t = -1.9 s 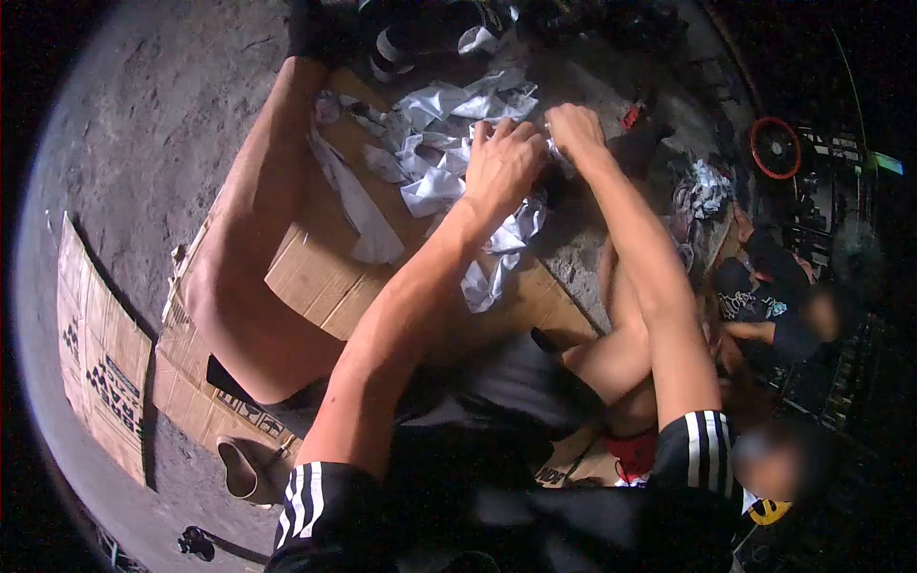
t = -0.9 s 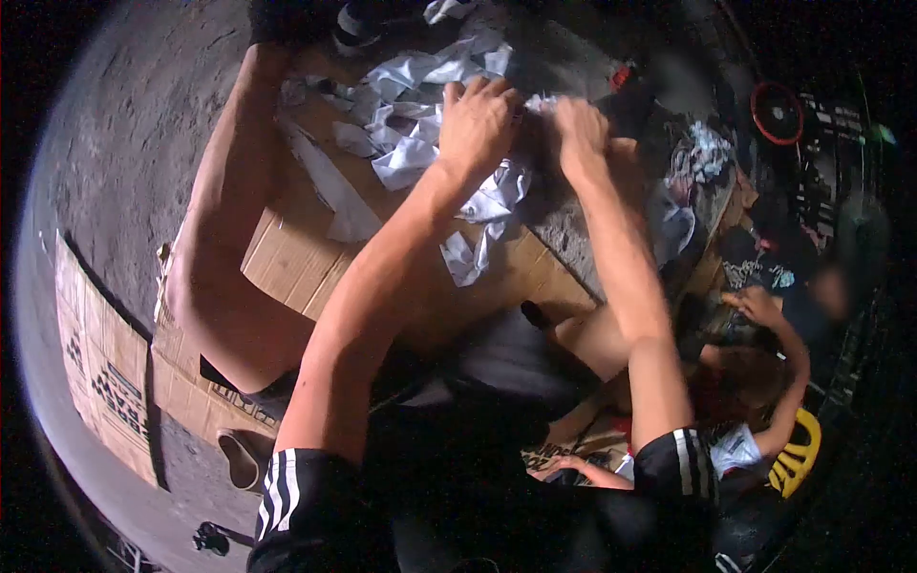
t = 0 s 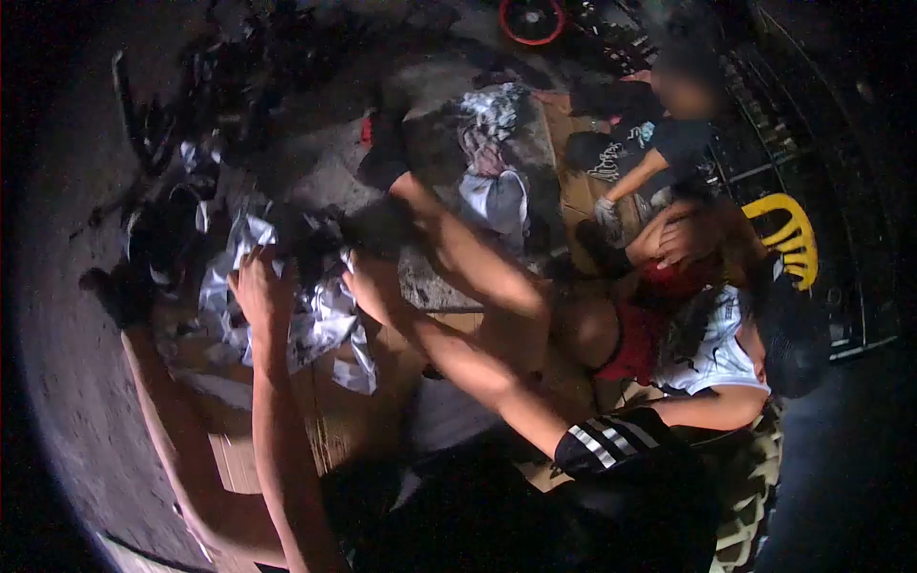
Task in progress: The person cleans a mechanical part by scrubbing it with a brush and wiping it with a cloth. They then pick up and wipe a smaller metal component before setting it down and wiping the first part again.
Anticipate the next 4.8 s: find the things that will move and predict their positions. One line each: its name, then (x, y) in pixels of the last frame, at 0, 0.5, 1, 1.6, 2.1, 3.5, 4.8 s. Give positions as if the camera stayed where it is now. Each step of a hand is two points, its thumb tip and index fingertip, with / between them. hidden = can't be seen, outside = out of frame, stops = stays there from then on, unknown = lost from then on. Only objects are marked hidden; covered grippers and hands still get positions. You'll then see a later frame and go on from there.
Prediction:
white wiping rag: (348, 262) (301, 210) (301, 213) (301, 218) (347, 268) (276, 298) (273, 298)
dark metal engine part: (312, 251) (306, 252) (306, 259) (297, 259) (311, 254) (313, 307) (301, 315)
left hand: (282, 261)/(269, 248) (285, 262)/(277, 250) (286, 264)/(273, 248) (285, 266)/(273, 254) (285, 266)/(274, 260) (330, 338)/(323, 334) (327, 338)/(318, 326)
right hand: (347, 270)/(350, 260) (301, 212)/(302, 203) (301, 210)/(304, 205) (311, 225)/(312, 231) (345, 278)/(356, 261) (303, 303)/(292, 297) (283, 287)/(276, 282)

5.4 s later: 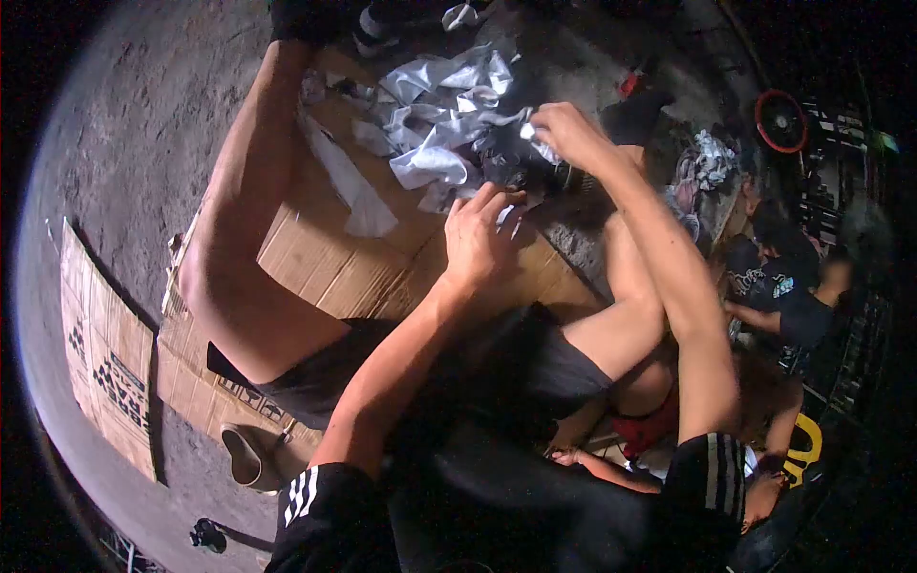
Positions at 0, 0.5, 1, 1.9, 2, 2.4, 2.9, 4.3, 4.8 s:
white wiping rag: (527, 129) (483, 121) (475, 117) (499, 125) (510, 127) (525, 130) (517, 131) (590, 234) (567, 102)
dark metal engine part: (516, 163) (517, 168) (513, 159) (496, 163) (498, 163) (500, 163) (504, 154) (574, 143) (562, 147)
left hand: (515, 214)/(518, 199) (515, 215)/(519, 200) (516, 212)/(521, 199) (514, 212)/(514, 202) (515, 213)/(516, 202) (515, 213)/(513, 206) (524, 203)/(523, 194) (542, 116)/(537, 99) (548, 141)/(553, 122)
right hand: (529, 133)/(526, 123) (504, 128)/(503, 117) (486, 117)/(485, 106) (510, 134)/(512, 128) (526, 147)/(529, 140) (534, 145)/(531, 135) (534, 134)/(531, 121) (594, 226)/(590, 216) (571, 102)/(575, 89)

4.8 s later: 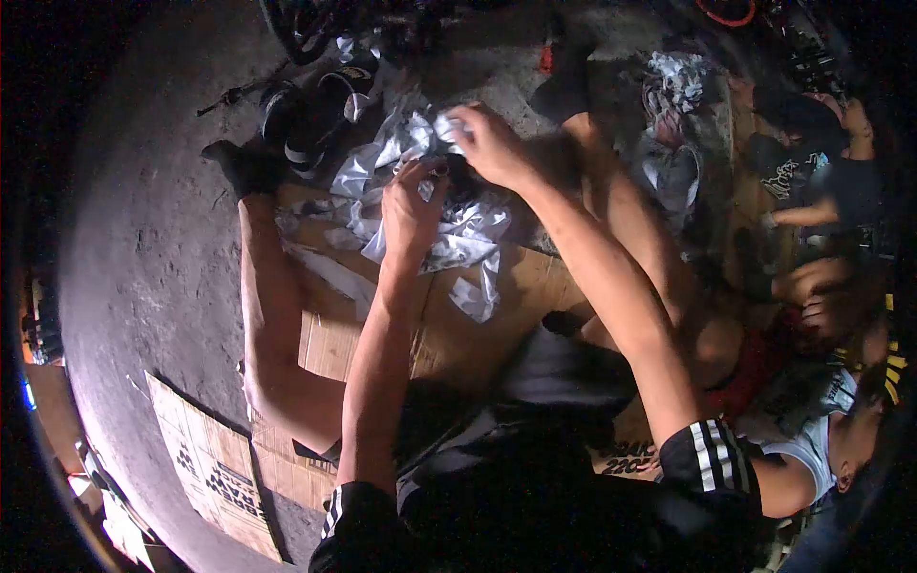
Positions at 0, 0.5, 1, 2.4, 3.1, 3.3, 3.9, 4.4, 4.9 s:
white wiping rag: (451, 132) (441, 150) (432, 139) (451, 169) (455, 180) (431, 188) (441, 190) (457, 206) (436, 185)
dark metal engine part: (461, 176) (439, 182) (401, 195) (437, 142) (421, 146) (418, 146) (426, 146) stops
left hand: (445, 179)/(441, 161) (437, 181)/(431, 165) (407, 187)/(403, 162) (418, 119)/(413, 114) (409, 109)/(396, 111) (403, 109)/(394, 107) (407, 110)/(402, 112) (406, 110)/(401, 105) (411, 111)/(401, 115)
right hand: (453, 130)/(451, 115) (452, 150)/(447, 149) (437, 128)/(439, 124) (439, 149)/(445, 149) (459, 163)/(466, 157) (425, 183)/(430, 172) (443, 185)/(453, 167) (463, 193)/(470, 183) (449, 177)/(462, 166)

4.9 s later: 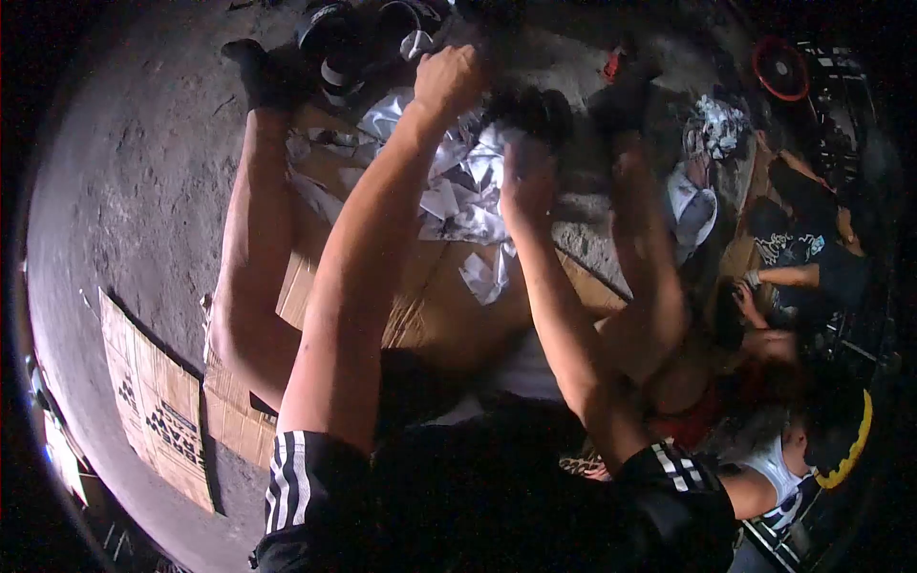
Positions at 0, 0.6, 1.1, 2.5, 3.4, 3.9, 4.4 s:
white wiping rag: (494, 155) (500, 178) (473, 167) (466, 164) (465, 151) (460, 206) (462, 184)
dark metal engine part: (524, 117) (528, 119) (524, 125) (419, 182) stops
left hand: (489, 70)/(474, 70) (488, 67)/(476, 65) (485, 72)/(478, 70) (467, 181)/(457, 175) (471, 166)/(467, 162) (462, 211)/(458, 211) (469, 184)/(465, 189)
right hand: (513, 152)/(526, 145) (494, 184)/(503, 187) (469, 168)/(474, 160) (484, 143)/(493, 131) (482, 143)/(492, 134) (487, 145)/(490, 133) (480, 140)/(490, 130)

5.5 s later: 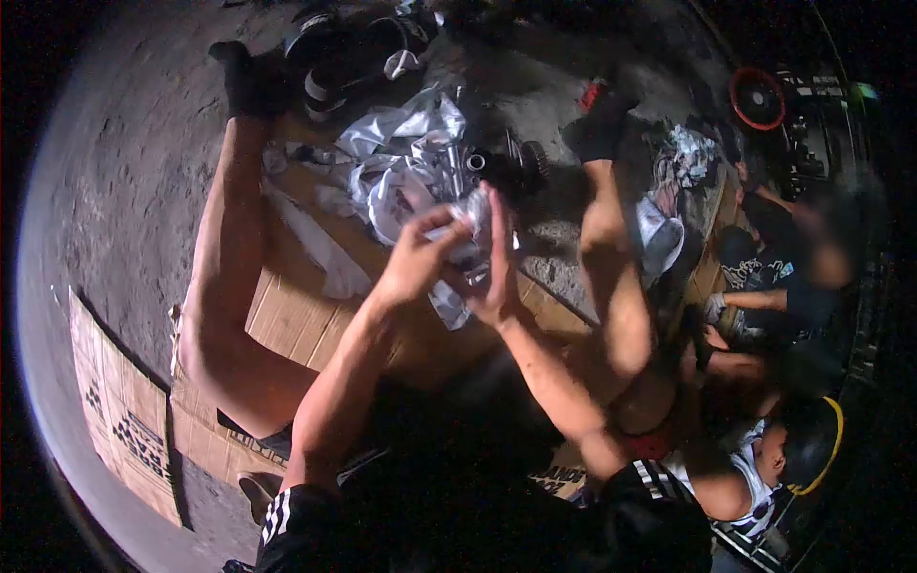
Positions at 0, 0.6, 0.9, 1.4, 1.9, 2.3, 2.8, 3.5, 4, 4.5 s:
white wiping rag: (470, 222) (561, 174) (508, 150) (503, 239) (508, 162) (508, 130) (509, 150) (579, 274) (591, 238) (525, 199)
dark metal engine part: (499, 168) (492, 168) (489, 169) (508, 165) (492, 155) (488, 151) (489, 152) (507, 164) (489, 202) (478, 243)
left hand: (464, 220)/(471, 224) (483, 200)/(476, 187) (485, 164)/(481, 160) (479, 164)/(477, 163) (470, 113)/(470, 114) (471, 88)/(456, 81) (461, 88)/(459, 86) (479, 153)/(479, 146) (486, 272)/(489, 255) (468, 314)/(471, 292)
right hand: (444, 259)/(495, 193) (565, 180)/(566, 179) (508, 139)/(521, 132) (508, 240)/(524, 228) (508, 149)/(512, 139) (516, 120)/(516, 101) (515, 135)/(513, 121) (581, 254)/(578, 255) (605, 223)/(599, 218) (547, 184)/(556, 177)

